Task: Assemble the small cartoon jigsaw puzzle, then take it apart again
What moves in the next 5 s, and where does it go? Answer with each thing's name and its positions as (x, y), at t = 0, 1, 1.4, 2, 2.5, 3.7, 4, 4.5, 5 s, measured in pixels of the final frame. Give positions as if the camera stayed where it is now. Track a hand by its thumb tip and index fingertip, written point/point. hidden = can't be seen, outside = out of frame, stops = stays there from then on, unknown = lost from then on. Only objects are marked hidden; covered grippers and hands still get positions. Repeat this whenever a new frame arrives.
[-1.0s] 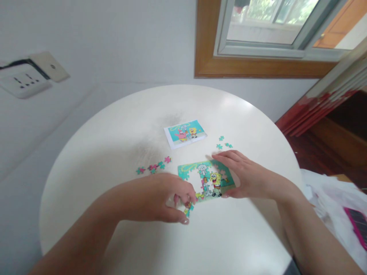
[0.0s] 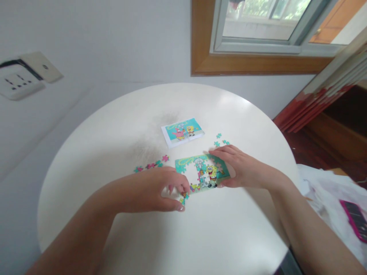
teal and yellow jigsaw piece: (184, 199) (189, 167) (201, 162) (202, 165) (199, 168) (198, 168) (196, 167) (200, 169) (204, 169)
teal patterned jigsaw piece: hidden hidden hidden (207, 162) (208, 168) (217, 157) (216, 156) (213, 157) (212, 158)
left hand: (181, 208)/(187, 197) (188, 173)/(190, 163) (196, 167)/(200, 156) (202, 168)/(204, 159) (195, 170)/(198, 168) (193, 169)/(197, 168) (191, 166)/(196, 165) (194, 170)/(198, 169) (198, 174)/(205, 170)
right hand: (221, 185)/(208, 154) (221, 162)/(210, 146) (214, 157)/(206, 156) (207, 163)/(207, 165) (209, 169)/(211, 175) (218, 156)/(218, 162) (217, 155)/(218, 160) (214, 157)/(214, 160) (214, 157)/(214, 161)

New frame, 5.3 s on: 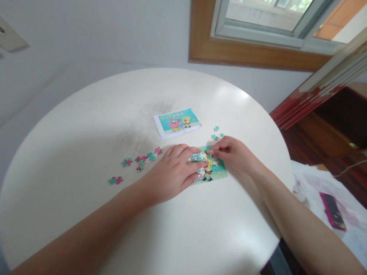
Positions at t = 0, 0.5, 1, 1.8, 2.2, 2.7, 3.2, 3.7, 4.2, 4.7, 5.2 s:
teal and yellow jigsaw piece: (204, 164) (204, 164) (205, 164) (198, 160) (198, 161) (198, 162) (201, 163) (199, 160) (196, 163) (198, 166) (198, 168)
teal patterned jigsaw piece: (209, 152) (213, 154) (215, 156) (208, 151) (208, 151) (208, 156) (206, 160) (204, 158) (202, 160) (203, 164) (203, 165)
left hand: (197, 174)/(207, 167) (198, 173)/(207, 166) (197, 173)/(207, 166) (187, 160)/(198, 156) (187, 162)/(197, 161) (193, 163)/(201, 159) (197, 163)/(200, 162) (195, 159)/(196, 161) (194, 162)/(195, 164) (194, 163)/(196, 167) (194, 169)/(196, 169)
right hand: (210, 152)/(211, 155) (215, 152)/(218, 158) (217, 155)/(221, 162) (210, 150)/(211, 155) (211, 150)/(211, 155) (209, 156)/(207, 160) (207, 160)/(205, 164) (205, 159)/(201, 163) (203, 161)/(202, 165) (203, 165)/(202, 169) (203, 165)/(204, 170)

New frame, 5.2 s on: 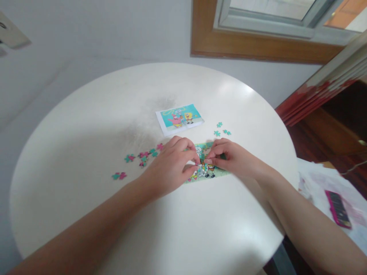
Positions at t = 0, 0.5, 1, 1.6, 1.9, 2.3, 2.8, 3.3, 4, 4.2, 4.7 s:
teal and yellow jigsaw piece: (200, 164) (200, 164) (200, 165) (199, 164) (199, 164) (199, 164) (199, 163) (202, 156) (201, 152) (199, 153) hidden
teal patterned jigsaw piece: (206, 161) (206, 162) (206, 162) (206, 163) (206, 162) (206, 163) (214, 146) (208, 152) (208, 147) (212, 144) (209, 147)
left hand: (197, 166)/(198, 165) (197, 166)/(198, 165) (197, 166)/(198, 165) (193, 164)/(198, 164) (193, 164)/(198, 165) (193, 164)/(198, 165) (194, 163)/(198, 163) (202, 157)/(202, 157) (196, 152)/(197, 154) (192, 155)/(198, 153) (193, 169)/(206, 166)
right hand: (206, 161)/(207, 166) (206, 162)/(206, 166) (207, 163)/(206, 167) (207, 164)/(206, 167) (208, 163)/(205, 167) (208, 162)/(207, 166) (215, 145)/(216, 150) (209, 153)/(207, 158) (209, 147)/(209, 154) (212, 145)/(214, 151) (209, 148)/(211, 151)

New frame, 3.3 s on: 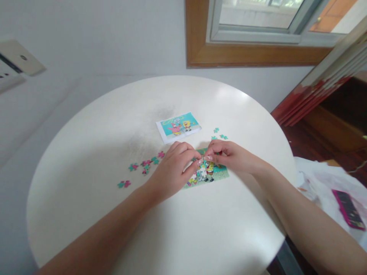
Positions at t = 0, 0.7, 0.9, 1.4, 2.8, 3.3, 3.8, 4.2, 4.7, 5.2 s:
teal and yellow jigsaw piece: (201, 161) (199, 157) (198, 159) hidden hidden hidden (203, 159) (205, 152) (209, 150) (209, 151)
teal patterned jigsaw piece: (206, 157) (206, 152) (209, 149) (207, 152) (211, 153) (211, 153) (208, 150) (212, 153) stops
left hand: (200, 162)/(200, 162) (194, 157)/(196, 160) (192, 161)/(197, 158) (193, 174)/(205, 170) (192, 174)/(205, 171) (193, 174)/(206, 171) (198, 160)/(200, 161) (204, 151)/(201, 156) (209, 151)/(204, 155) (209, 151)/(204, 155)
right hand: (207, 158)/(205, 163) (206, 153)/(207, 158) (210, 150)/(212, 156) (208, 153)/(210, 156) (213, 153)/(213, 156) (213, 153)/(213, 156) (210, 151)/(211, 156) (212, 154)/(211, 157) (218, 152)/(215, 156) (218, 151)/(214, 154)

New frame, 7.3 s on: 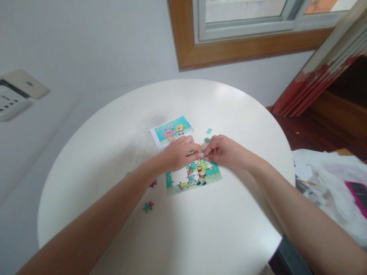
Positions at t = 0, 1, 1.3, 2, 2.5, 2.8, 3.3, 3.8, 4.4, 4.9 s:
teal and yellow jigsaw piece: (201, 154) (190, 161) (193, 166) (192, 171) (187, 166) (187, 165) (187, 165) (190, 175) stops
teal patterned jigsaw piece: (205, 156) (200, 156) (198, 156) (193, 164) (192, 159) (191, 160) (191, 161) (195, 156) (194, 169) (196, 171)
left hand: (201, 155)/(199, 158) (190, 161)/(189, 167) (193, 170)/(192, 173) (188, 173)/(190, 173) (185, 169)/(186, 175) (184, 168)/(187, 173) (183, 168)/(186, 175) (187, 175)/(189, 180) (189, 176)/(191, 179) (189, 183)/(187, 177)
right hand: (208, 157)/(205, 158) (200, 157)/(202, 161) (197, 158)/(198, 160) (190, 165)/(197, 166) (193, 158)/(195, 164) (192, 159)/(193, 166) (192, 162)/(192, 167) (195, 157)/(195, 162) (195, 170)/(197, 174) (195, 172)/(198, 174)

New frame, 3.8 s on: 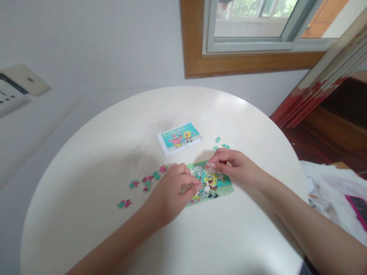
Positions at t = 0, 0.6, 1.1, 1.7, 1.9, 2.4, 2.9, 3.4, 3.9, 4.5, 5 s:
teal patterned jigsaw piece: (209, 166) (208, 179) (208, 181) (208, 181) (208, 182) (213, 164) (215, 161) (215, 159) (215, 158) (216, 157) (214, 169)
left hand: (199, 185)/(200, 191) (201, 187)/(203, 190) (200, 194)/(198, 188) (200, 193)/(199, 188) (201, 193)/(199, 187) (198, 191)/(202, 189) (193, 195)/(203, 190) (195, 193)/(202, 192) (196, 194)/(206, 196) (196, 193)/(206, 192) (164, 167)/(175, 166)
right hand: (210, 167)/(208, 171) (209, 180)/(211, 185) (207, 182)/(209, 184) (209, 184)/(210, 184) (209, 185)/(209, 183) (215, 165)/(214, 168) (218, 162)/(216, 166) (219, 160)/(217, 165) (219, 158)/(218, 163) (219, 157)/(217, 162) (218, 171)/(223, 180)

